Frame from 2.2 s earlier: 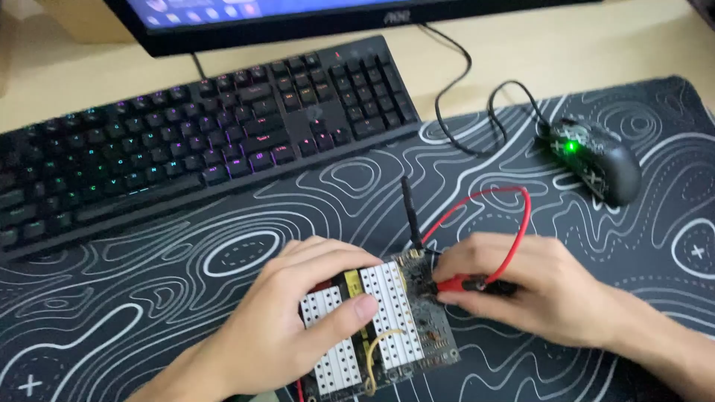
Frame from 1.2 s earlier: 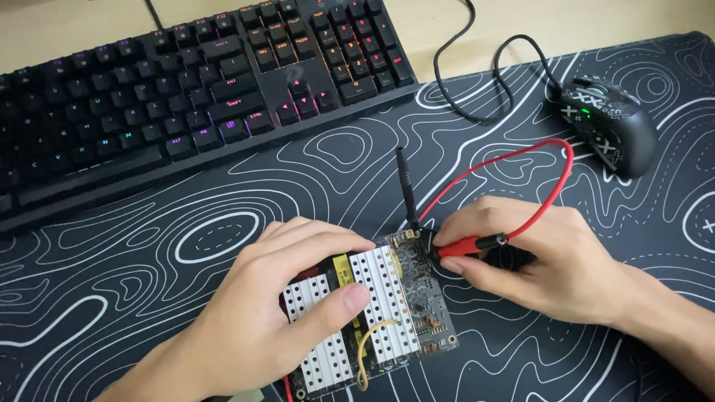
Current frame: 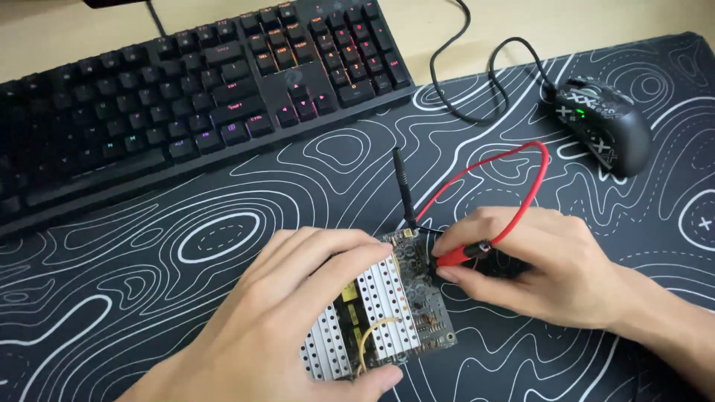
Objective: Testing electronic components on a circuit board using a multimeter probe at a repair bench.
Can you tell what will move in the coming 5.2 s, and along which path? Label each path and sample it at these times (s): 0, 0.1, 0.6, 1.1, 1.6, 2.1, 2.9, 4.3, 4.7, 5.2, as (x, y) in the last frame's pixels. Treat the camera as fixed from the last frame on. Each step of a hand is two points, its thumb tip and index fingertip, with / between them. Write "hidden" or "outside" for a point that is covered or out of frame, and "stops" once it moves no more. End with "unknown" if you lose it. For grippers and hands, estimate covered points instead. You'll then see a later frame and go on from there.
left hand: (397, 370)/(389, 254) (396, 367)/(386, 245) (352, 305)/(371, 248) (352, 293)/(372, 243) (350, 287)/(374, 248) (342, 292)/(367, 249) (349, 289)/(368, 252) (354, 289)/(370, 248) stops
right hand: (445, 275)/(443, 255) (446, 275)/(442, 253) (443, 279)/(440, 257) (440, 284)/(437, 271) (443, 278)/(434, 266) (444, 279)/(435, 270) (446, 273)/(439, 265) stops

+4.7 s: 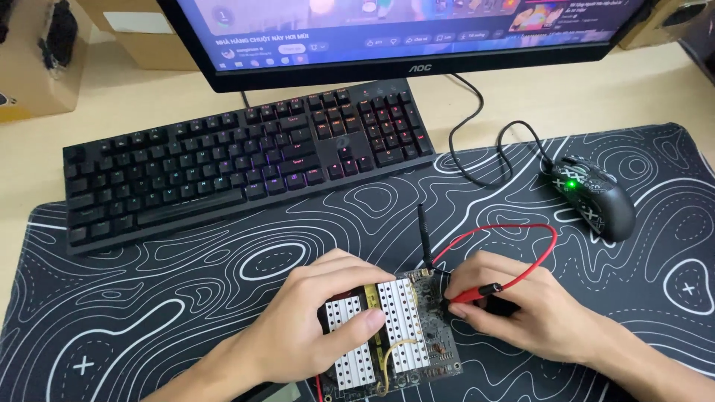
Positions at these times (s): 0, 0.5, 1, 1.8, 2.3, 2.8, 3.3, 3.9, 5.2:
red and black multimeter probes: (476, 294) (475, 292) (473, 292) (473, 291) (481, 305) (488, 300) (485, 288) (486, 282) (484, 276)
left hand: (382, 314)/(394, 284) (383, 315)/(395, 284) (385, 312)/(397, 286) (386, 311)/(397, 286) (387, 309)/(396, 285) (378, 298)/(393, 282) stops
right hand: (455, 310)/(449, 303) (454, 309)/(448, 302) (454, 310)/(447, 303) (453, 310)/(448, 302) (454, 317)/(455, 312) (456, 315)/(455, 308) (456, 299)/(452, 292) (455, 293)/(454, 287) (454, 288)/(451, 283)

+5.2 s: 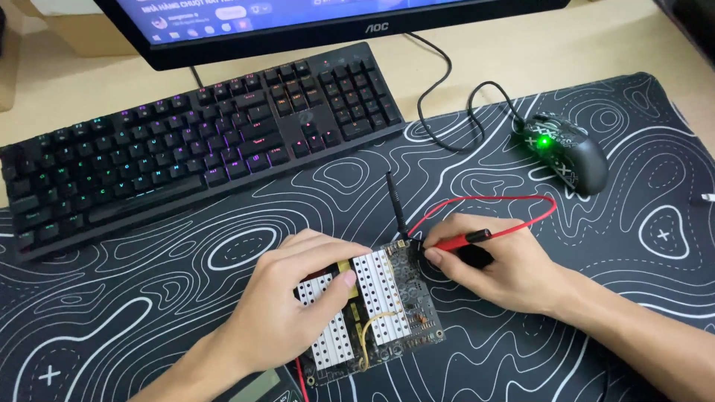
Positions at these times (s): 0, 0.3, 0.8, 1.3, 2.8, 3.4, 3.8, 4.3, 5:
red and black multimeter probes: (460, 240) (460, 244) (460, 246) (463, 245) (461, 249) (463, 257) (466, 265) (451, 249) (448, 251)
left hand: (352, 273)/(369, 255) (353, 272)/(370, 255) (352, 273)/(370, 257) (352, 274)/(370, 256) (351, 274)/(369, 257) (353, 273)/(371, 258) (353, 274)/(370, 260) (368, 256)/(367, 265) (403, 359)/(375, 254)
right hand: (431, 255)/(428, 251) (431, 258)/(426, 254) (432, 260)/(428, 254) (433, 259)/(429, 251) (431, 262)/(428, 257) (431, 266)/(428, 263) (434, 272)/(436, 271) (423, 269)/(426, 266) (422, 272)/(430, 268)

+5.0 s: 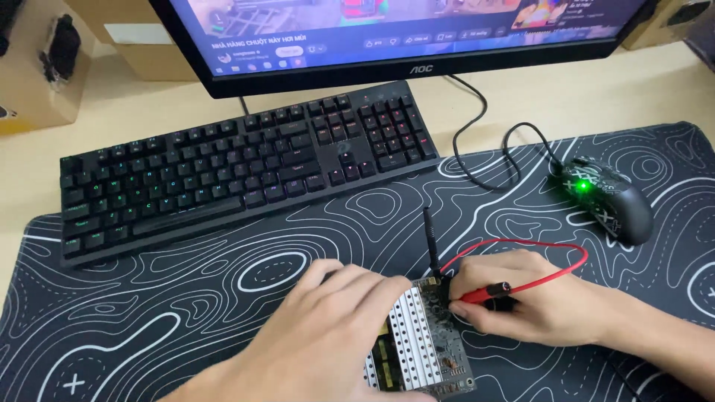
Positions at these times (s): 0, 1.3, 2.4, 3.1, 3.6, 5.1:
left hand: outside/(406, 289) (429, 388)/(402, 287) (427, 388)/(403, 287) (419, 331)/(413, 300) (401, 310)/(418, 296) (405, 316)/(417, 295)
right hand: (454, 313)/(463, 310) (453, 311)/(462, 307) (454, 305)/(459, 301) (451, 309)/(456, 305) (451, 305)/(453, 298) (449, 310)/(458, 307)

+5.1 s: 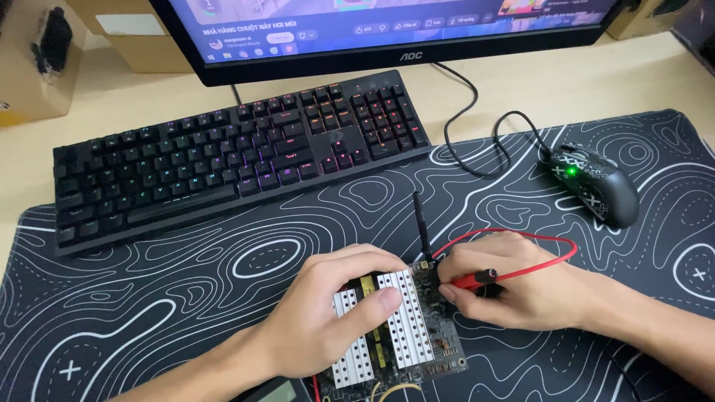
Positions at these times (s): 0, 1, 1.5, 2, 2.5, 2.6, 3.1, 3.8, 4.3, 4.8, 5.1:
red and black multimeter probes: (473, 280) (475, 286) (482, 279) (479, 277) (479, 277) (479, 277) (480, 262) (483, 275) stops
right hand: (442, 292)/(450, 289) (439, 298)/(455, 293) (447, 288)/(447, 285) (444, 285)/(446, 285) (443, 286)/(450, 288) (443, 286)/(451, 287) (443, 271)/(454, 285) (445, 284)/(458, 294) stops

